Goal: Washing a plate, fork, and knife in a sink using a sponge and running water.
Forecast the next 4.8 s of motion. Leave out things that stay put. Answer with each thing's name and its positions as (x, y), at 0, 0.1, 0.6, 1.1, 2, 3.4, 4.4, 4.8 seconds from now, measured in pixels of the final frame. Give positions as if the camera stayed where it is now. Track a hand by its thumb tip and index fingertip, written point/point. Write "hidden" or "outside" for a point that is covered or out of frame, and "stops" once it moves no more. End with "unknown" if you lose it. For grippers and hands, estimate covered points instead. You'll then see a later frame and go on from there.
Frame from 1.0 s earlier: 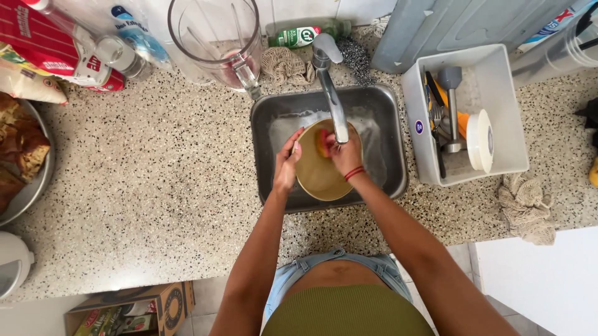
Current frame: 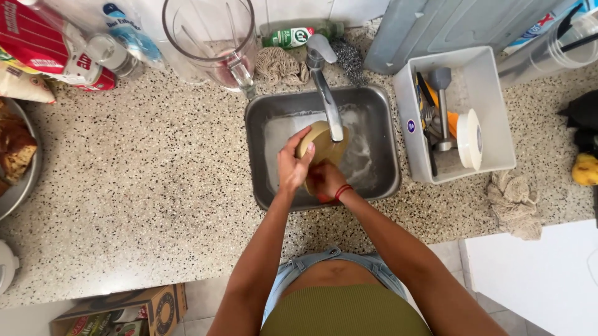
tan deep plate: (323, 154) (327, 154) (334, 155) (340, 152) (348, 162) (330, 170) (320, 145) (336, 154)
yellow and red sponge: (320, 189) (319, 191) (348, 113) (324, 153) (369, 167) (322, 136) (309, 170) (324, 154)
left hand: (313, 143)/(309, 127) (314, 141)/(312, 125) (327, 160)/(319, 137) (329, 158)/(320, 135) (334, 156)/(348, 143) (310, 140)/(311, 134) (295, 137)/(291, 122) (318, 156)/(310, 138)
right hand: (312, 183)/(304, 178) (310, 184)/(304, 183) (342, 109)/(340, 105) (322, 130)/(324, 132) (373, 152)/(371, 152) (326, 139)/(326, 137) (307, 177)/(298, 163) (316, 123)/(318, 126)

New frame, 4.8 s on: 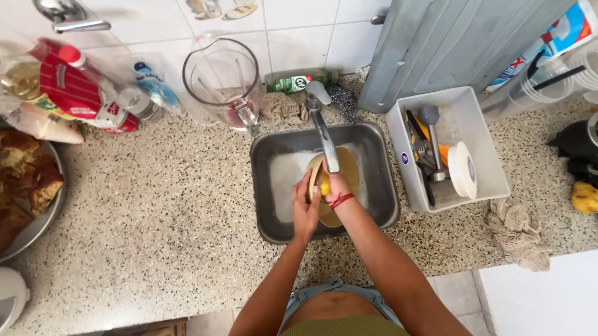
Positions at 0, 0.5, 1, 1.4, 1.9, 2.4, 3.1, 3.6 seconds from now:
tan deep plate: (334, 185) (339, 188) (347, 176) (317, 191) (330, 184) (343, 186) (326, 187) (342, 194)
yellow and red sponge: (325, 187) (336, 194) (388, 209) (350, 113) (332, 91) stops
left hand: (317, 187)/(310, 171) (330, 179)/(325, 164) (331, 176)/(350, 167) (311, 202)/(321, 186) (334, 181)/(341, 172) (316, 192)/(315, 183) (348, 239)/(318, 188) (310, 166)/(310, 172)
right hand: (316, 158)/(318, 160) (335, 169)/(331, 176) (378, 195)/(383, 195) (342, 123)/(358, 92) (339, 164)/(334, 157) (314, 179)/(320, 177) (338, 168)/(342, 168) (350, 217)/(364, 181)

